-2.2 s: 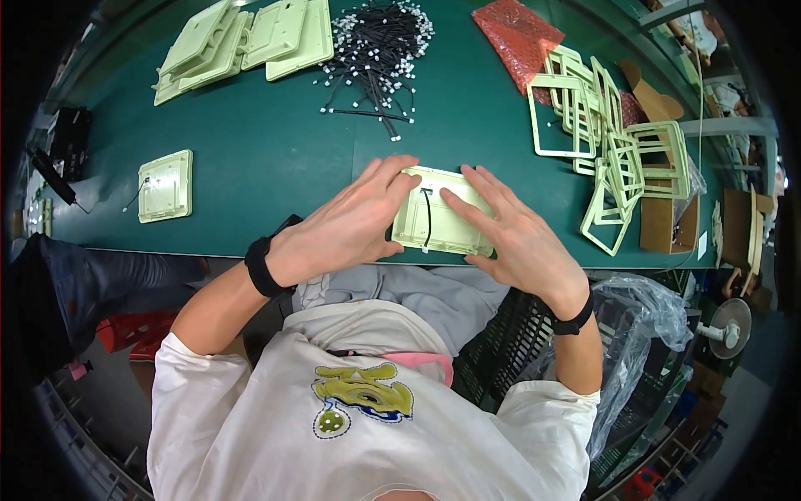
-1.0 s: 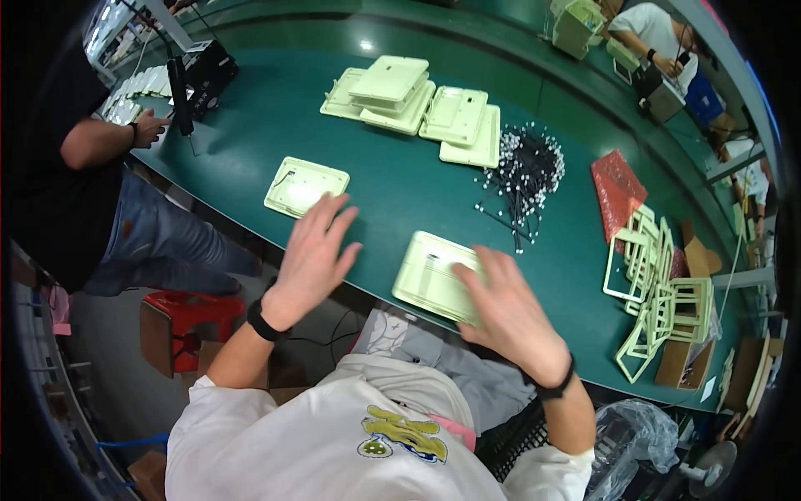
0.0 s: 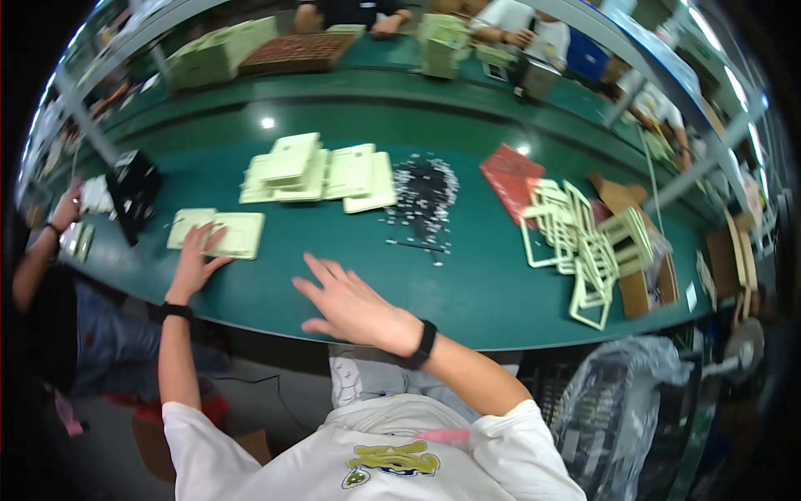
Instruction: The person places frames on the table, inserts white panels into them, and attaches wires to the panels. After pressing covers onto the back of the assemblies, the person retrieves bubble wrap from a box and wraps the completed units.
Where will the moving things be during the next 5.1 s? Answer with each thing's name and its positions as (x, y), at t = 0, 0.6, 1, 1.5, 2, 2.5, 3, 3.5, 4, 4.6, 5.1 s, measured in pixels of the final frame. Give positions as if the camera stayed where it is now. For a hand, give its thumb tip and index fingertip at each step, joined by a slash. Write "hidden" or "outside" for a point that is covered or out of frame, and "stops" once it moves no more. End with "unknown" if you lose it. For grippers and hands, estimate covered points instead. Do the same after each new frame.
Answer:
pale green plastic frame: hidden (548, 240) (495, 297) (367, 305) (359, 301) (384, 302) (376, 302) (376, 302) (376, 302) hidden hidden
pale green plastic frame: hidden hidden hidden (583, 297) (587, 294) (483, 316) (464, 306) (464, 306) hidden hidden hidden
large open cardboard box: hidden hidden hidden hidden hidden hidden (223, 486) outside (263, 497) (286, 484) (305, 472)
crumpled red bubble wrap with tape: hidden hidden hidden hidden hidden hidden hidden (256, 486) (256, 486) (256, 486) (287, 468)
left hand: (225, 263)/(222, 231) (259, 281)/(255, 271) (433, 329)/(476, 287) (346, 341)/(362, 284) (340, 334)/(352, 279) (361, 334)/(373, 281) (368, 393)/(361, 367) (324, 487)/(324, 486) (317, 479)/(304, 477) (334, 471)/(328, 469) (321, 455)/(327, 469)
right hand: (312, 323)/(306, 273) (564, 247)/(574, 241) (526, 292)/(521, 287) (569, 303)/(582, 311) (571, 313)/(580, 316) (443, 326)/(463, 326) (406, 338)/(414, 321) (347, 421)/(342, 412) (329, 425)/(332, 420) (284, 409)/(290, 405) (284, 408)/(292, 406)

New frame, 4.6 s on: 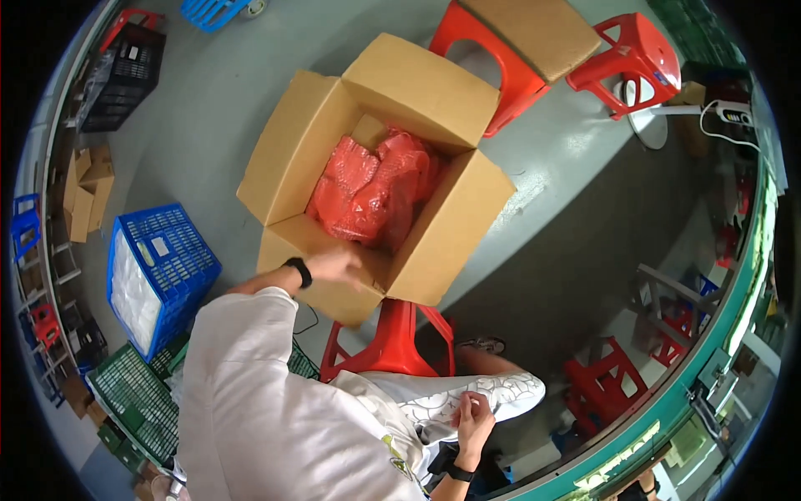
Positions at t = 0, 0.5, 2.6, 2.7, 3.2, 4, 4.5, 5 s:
stack of panels in pink bubble wrap: hidden hidden (380, 149) (358, 155) (345, 170) (292, 198) (337, 261) (446, 253)
crumpled red bubble wrap with tape: (400, 182) (391, 185) (411, 180) (411, 180) (409, 174) (380, 184) (380, 211) (354, 235)
left hand: (352, 268)/(358, 252) (378, 215)/(357, 200) (381, 152)/(368, 141) (354, 155)/(340, 144) (338, 172)/(331, 151) (266, 193)/(283, 171) (307, 257)/(336, 217) (348, 198)/(344, 189)
right hand: (466, 393)/(464, 395) (467, 397)/(462, 399) (465, 405)/(462, 402) (464, 408)/(460, 407) (473, 405)/(469, 402) (444, 370)/(450, 355) (329, 280)/(346, 243) (443, 270)/(444, 245)

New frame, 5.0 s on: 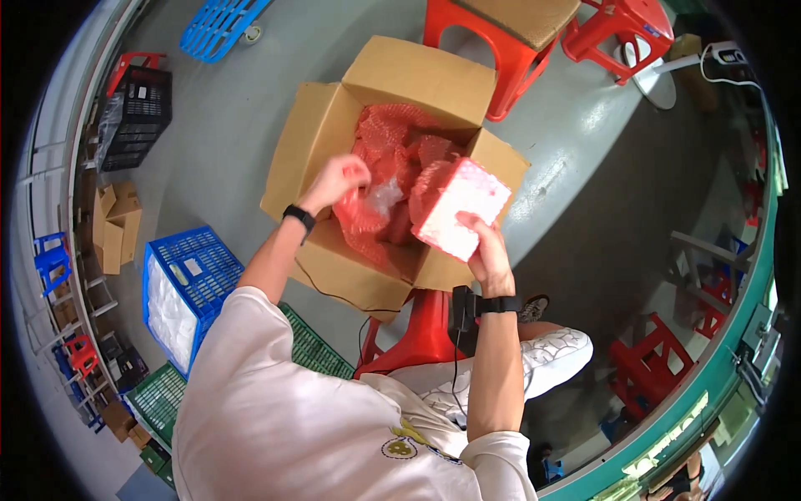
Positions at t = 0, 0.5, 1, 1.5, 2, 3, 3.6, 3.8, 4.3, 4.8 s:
stack of panels in pink bubble wrap: (462, 208) (499, 317) (488, 373) (514, 483) outside outside outside outside outside outside
red bubble wrap sheet: (432, 188) (475, 288) (469, 341) (548, 446) outside outside outside outside outside outside
crumpled red bubble wrap with tape: (376, 207) (398, 144) (419, 144) (540, 432) hidden hidden hidden hidden hidden hidden
left hand: (367, 178)/(363, 171) (373, 146)/(359, 138) (404, 148)/(402, 140) (499, 489)/(536, 466) outside outside outside outside outside outside
right hand: (460, 223)/(459, 203) (492, 339)/(502, 306) (467, 396)/(485, 364) (494, 483)/(528, 465) outside outside outside outside outside outside

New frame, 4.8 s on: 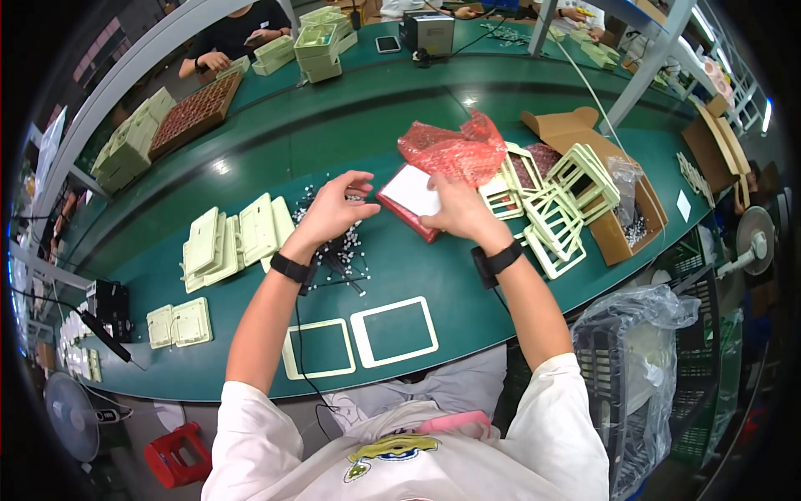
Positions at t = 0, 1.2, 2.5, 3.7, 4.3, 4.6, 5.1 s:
white rectangular panel: hidden (290, 308) (244, 377) (319, 354) (317, 349) stops
white rectangular panel: (414, 192) (463, 275) (501, 324) (387, 334) (386, 334) (385, 333) (394, 331)
left hand: (375, 210)/(371, 171) (287, 286)/(274, 274) (245, 407)/(255, 369) (328, 383)/(322, 332) (332, 378)/(322, 323) (340, 375)/(325, 321) (314, 377)/(299, 329)
right hand: (425, 219)/(436, 184) (448, 292)/(472, 266) (515, 342)/(481, 310) (388, 363)/(366, 327) (383, 365)/(359, 326) (372, 369)/(349, 330) (368, 376)/(346, 340)

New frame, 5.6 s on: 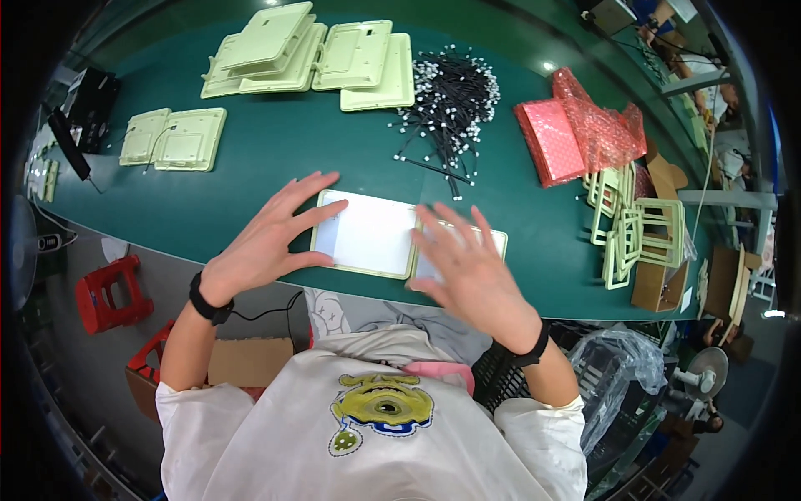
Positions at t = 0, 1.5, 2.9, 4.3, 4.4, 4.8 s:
black wire with white connectors: hidden (388, 143) (311, 177) (327, 200) (326, 203) (334, 211)
black wire with white connectors: hidden (529, 197) (457, 257) stops
left hand: (325, 258)/(342, 204) (406, 184)/(412, 197) (326, 199)/(321, 203) (329, 213)/(332, 208) (326, 213)/(331, 207) (325, 219)/(328, 210)
right hand: (423, 281)/(421, 231) (486, 223)/(480, 221) (450, 246)/(448, 242) stops

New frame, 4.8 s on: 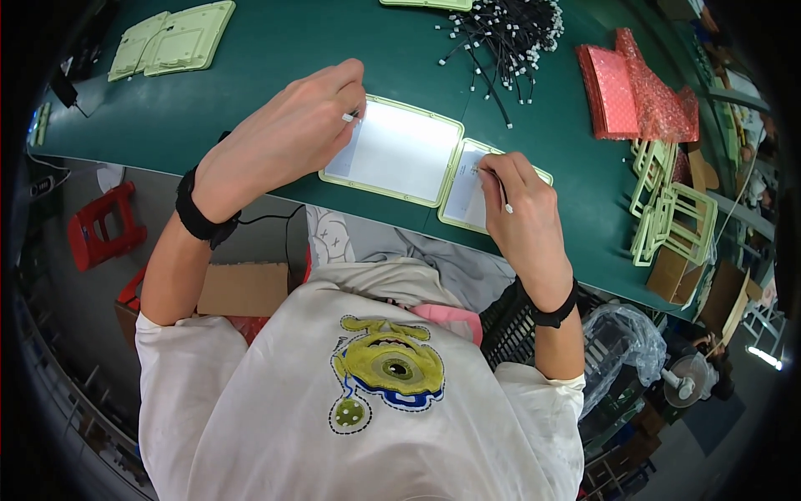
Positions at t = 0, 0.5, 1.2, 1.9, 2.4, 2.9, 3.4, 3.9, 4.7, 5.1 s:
black wire with white connectors: (354, 115) (358, 114) (349, 107) (330, 105) (353, 118) (371, 117) (362, 105) (367, 114) (375, 129) (378, 121)
black wire with white connectors: (501, 187) (489, 188) (472, 201) (488, 195) stops
pale green back cover: outside outside outside outside outside outside outside (404, 124) (395, 153) (392, 154)
left hand: (342, 123)/(348, 113) (342, 124)/(350, 114) (341, 119)/(345, 118) (337, 118)/(340, 112) (356, 130)/(362, 121) (368, 119)/(386, 112) (362, 98)/(385, 92) (365, 109)/(385, 89) (347, 185)/(383, 108) (344, 183)/(388, 105)
right hand: (487, 176)/(485, 167) (491, 176)/(484, 166) (492, 184)/(482, 167) (551, 187)/(561, 157) (483, 12)/outside outside outside (483, 186)/(455, 168) (439, 205)/(466, 145) (437, 209)/(440, 145)

